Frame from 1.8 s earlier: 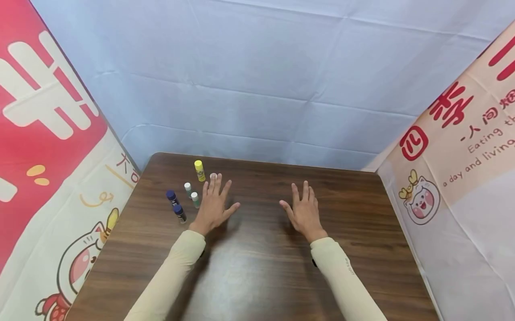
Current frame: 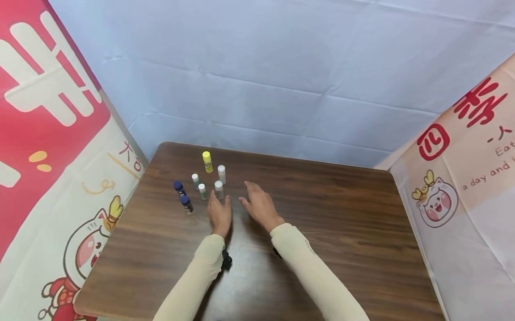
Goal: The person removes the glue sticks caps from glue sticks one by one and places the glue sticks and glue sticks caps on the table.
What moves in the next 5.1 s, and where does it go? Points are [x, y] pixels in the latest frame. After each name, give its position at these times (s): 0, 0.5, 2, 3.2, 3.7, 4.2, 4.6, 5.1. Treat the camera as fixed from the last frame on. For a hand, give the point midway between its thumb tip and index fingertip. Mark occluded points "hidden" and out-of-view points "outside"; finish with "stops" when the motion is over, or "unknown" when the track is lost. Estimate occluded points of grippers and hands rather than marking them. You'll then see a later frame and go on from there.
white glue stick: [220, 191] [220, 191] [224, 190] [243, 180] [248, 175] [253, 177] stops
clear glue stick cap: [219, 185] [219, 185] [224, 184] [259, 168] [288, 172] [300, 183] [301, 188] [297, 189]
left hand: [227, 193] [226, 191] [231, 190] [252, 181] [257, 178] [261, 178] stops
right hand: [249, 190] [234, 188] [229, 183] [264, 165] [292, 168] [305, 180] [306, 185] [303, 186]

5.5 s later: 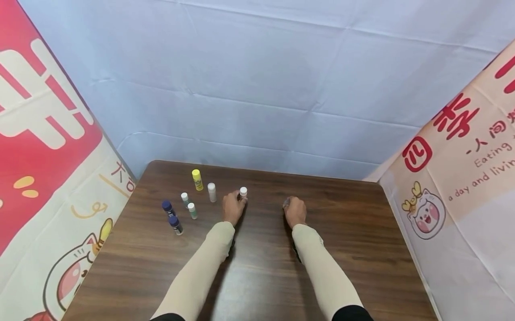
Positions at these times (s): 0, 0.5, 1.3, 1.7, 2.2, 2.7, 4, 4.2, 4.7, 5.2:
left hand: [251, 197] [251, 196] [237, 193] [220, 189] [215, 186] [219, 190] [222, 191] [224, 190] [225, 190] [226, 194]

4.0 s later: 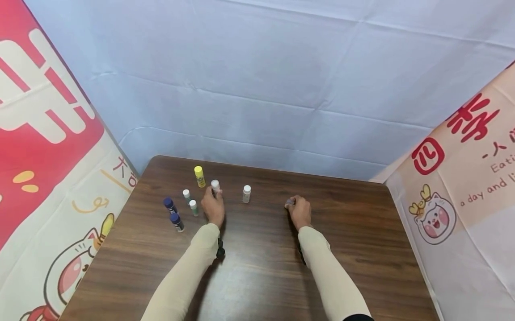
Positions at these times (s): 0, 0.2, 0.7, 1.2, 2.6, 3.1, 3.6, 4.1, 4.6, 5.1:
white glue stick: [216, 189] [217, 188] [220, 189] [221, 194] [244, 215] [252, 214] [254, 218] [255, 217] [251, 213] [247, 211]
clear glue stick cap: [215, 184] [217, 182] [220, 183] [221, 188] [246, 208] [258, 209] [263, 213] [264, 213] [272, 209] [285, 216]
left hand: [225, 189] [226, 188] [227, 188] [229, 193] [252, 213] [259, 214] [261, 216] [261, 215] [258, 213] [255, 210]
right hand: [293, 201] [293, 201] [293, 201] [295, 206] [271, 213] [268, 209] [268, 209] [270, 209] [278, 207] [292, 212]

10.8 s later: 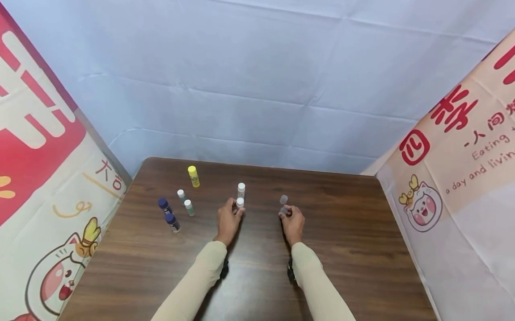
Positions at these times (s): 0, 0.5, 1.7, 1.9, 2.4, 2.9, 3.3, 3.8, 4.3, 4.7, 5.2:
left hand: [248, 207] [247, 206] [243, 205] [234, 203] [219, 189] [207, 181] [201, 176] [199, 176] [200, 173] [202, 172] [208, 172]

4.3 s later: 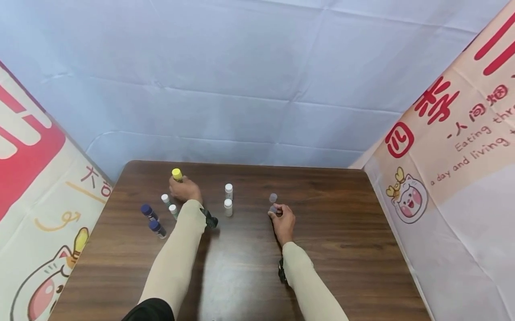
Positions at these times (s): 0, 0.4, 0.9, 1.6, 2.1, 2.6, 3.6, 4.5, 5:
yellow glue stick: [179, 177] [180, 177] [186, 176] [193, 189] [204, 196] [207, 200] [210, 210] [223, 214] [240, 219]
left hand: [185, 176] [187, 175] [194, 174] [203, 187] [212, 194] [215, 197] [219, 208] [233, 213] [250, 221]
right hand: [277, 208] [277, 208] [277, 208] [277, 209] [278, 208] [279, 209] [278, 211] [264, 211] [260, 211]

